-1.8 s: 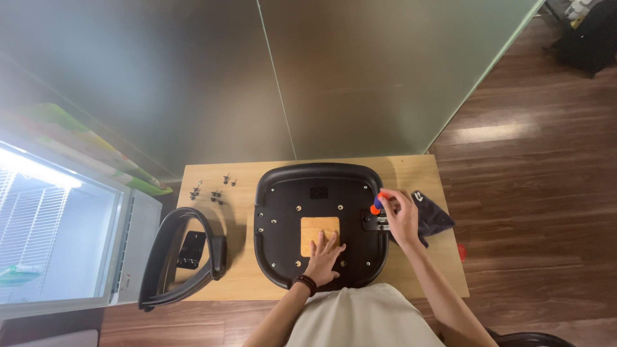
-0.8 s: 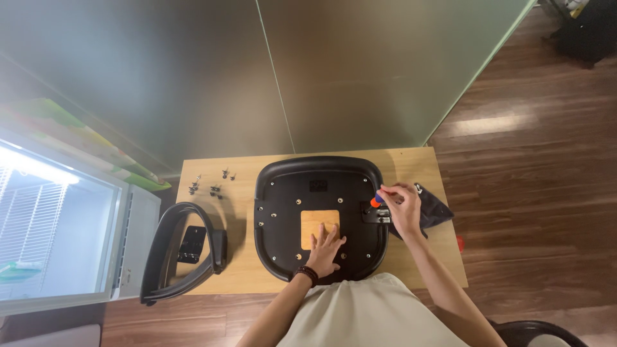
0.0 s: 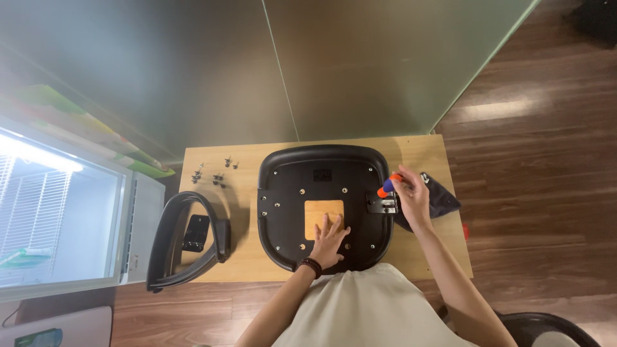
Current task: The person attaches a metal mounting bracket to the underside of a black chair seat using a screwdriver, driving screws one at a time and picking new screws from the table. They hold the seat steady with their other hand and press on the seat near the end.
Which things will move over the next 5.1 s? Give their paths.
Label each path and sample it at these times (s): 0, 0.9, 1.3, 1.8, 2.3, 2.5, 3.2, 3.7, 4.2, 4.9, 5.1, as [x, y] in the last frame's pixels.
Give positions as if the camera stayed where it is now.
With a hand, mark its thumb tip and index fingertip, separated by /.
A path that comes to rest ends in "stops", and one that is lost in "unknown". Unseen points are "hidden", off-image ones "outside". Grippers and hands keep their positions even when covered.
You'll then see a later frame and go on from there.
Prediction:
orange and blue screwdriver: [385, 190] [386, 190] [392, 188] [394, 190] [394, 191] [394, 196] [391, 192] [374, 199] [369, 197] [369, 190] [375, 189]
small black screw: [371, 202] [370, 200] [372, 199] [372, 200] [373, 201] [374, 201] [364, 200] hidden hidden [217, 153] [217, 153]
left hand: [341, 259]/[349, 228] [344, 258]/[350, 228] [342, 259]/[350, 228] [342, 260]/[349, 229] [372, 210]/[371, 192] [375, 208]/[375, 199] [368, 201]/[365, 199] [271, 189]/[273, 191] [254, 185]/[254, 186] [256, 189]/[249, 179] [255, 194]/[252, 187]
right hand: [395, 181]/[400, 167] [391, 180]/[393, 174] [405, 179]/[403, 171] [406, 181]/[406, 172] [403, 188]/[404, 177] [400, 190]/[402, 183] [403, 186]/[402, 180] [388, 189]/[387, 185] [383, 189]/[383, 186] [382, 181]/[385, 176] [384, 181]/[394, 173]

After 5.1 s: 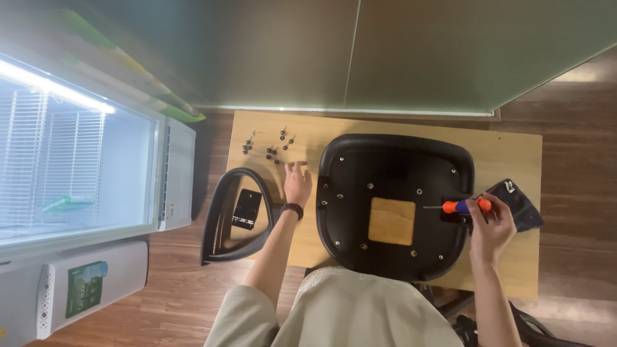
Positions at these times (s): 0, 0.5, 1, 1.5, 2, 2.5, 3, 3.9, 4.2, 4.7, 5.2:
orange and blue screwdriver: [456, 206] [474, 227] [475, 232] [472, 229] [490, 220] [495, 220] [501, 220] [501, 217] [488, 208] [483, 204] [481, 205]
left hand: [306, 172]/[303, 163] [290, 147]/[288, 133] [288, 134]/[289, 131] [277, 126]/[276, 124] [331, 177]/[335, 175] [373, 264]/[379, 227] [370, 267]/[376, 232] [368, 263]/[374, 229] [367, 263]/[374, 227] [370, 257]/[377, 216] [366, 256]/[374, 217]
right hand: [471, 202]/[485, 195] [501, 221]/[506, 216] [505, 231]/[506, 227] [498, 226]/[503, 221] [502, 219]/[514, 212] [512, 217]/[518, 212] [514, 218]/[516, 212] [514, 214]/[520, 209] [492, 201]/[506, 202] [484, 200]/[493, 194] [486, 206]/[488, 196]

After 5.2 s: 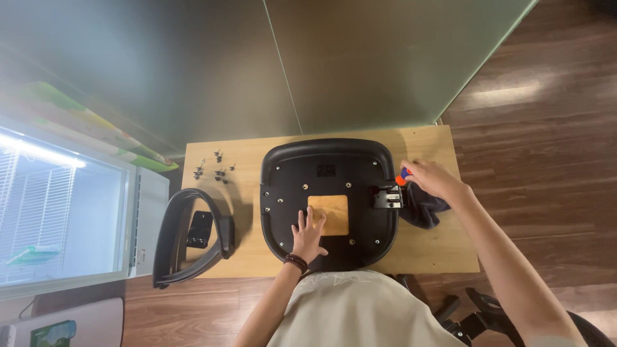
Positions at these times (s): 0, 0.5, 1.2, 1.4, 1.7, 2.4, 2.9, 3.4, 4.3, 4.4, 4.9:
left hand: [325, 255]/[324, 214] [361, 233]/[365, 198] stops
right hand: [406, 177]/[406, 170] [412, 181]/[402, 175] [404, 184]/[396, 181] [397, 178]/[395, 168] [399, 178]/[387, 168] [399, 165]/[397, 153] [397, 159]/[409, 143] [408, 170]/[420, 161] [413, 180]/[417, 170] [414, 184]/[412, 170] [394, 167]/[405, 149]

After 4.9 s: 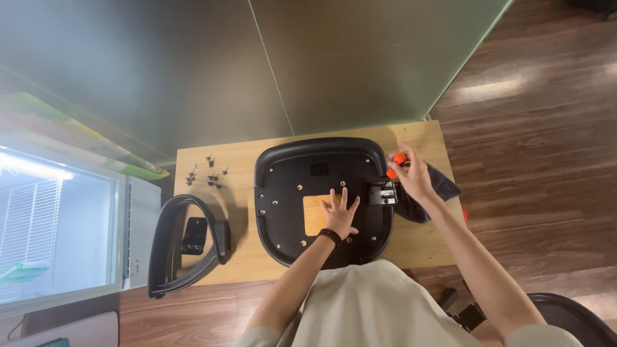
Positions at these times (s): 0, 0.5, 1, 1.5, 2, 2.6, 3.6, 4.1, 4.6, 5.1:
right hand: [390, 163]/[399, 144] [389, 163]/[395, 153] [401, 161]/[401, 152] [404, 155]/[405, 157] [399, 165]/[395, 147] [399, 168]/[389, 146] [400, 160]/[405, 155] [406, 162]/[403, 150] [413, 158]/[416, 154] [411, 158]/[412, 146]

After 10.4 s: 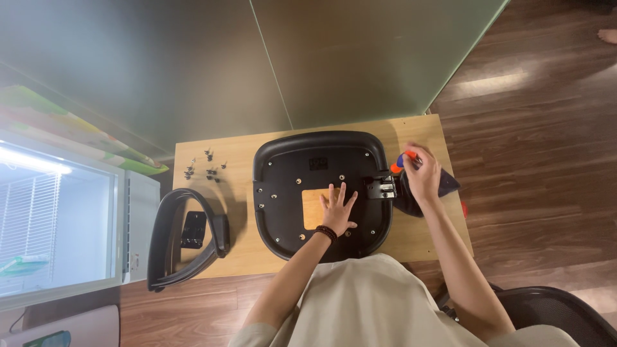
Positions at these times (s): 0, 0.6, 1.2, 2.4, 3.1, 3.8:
right hand: [404, 154]/[405, 147] [403, 153]/[404, 145] [416, 155]/[416, 145] [401, 164]/[398, 163] [397, 163]/[393, 155] [399, 167]/[388, 154]

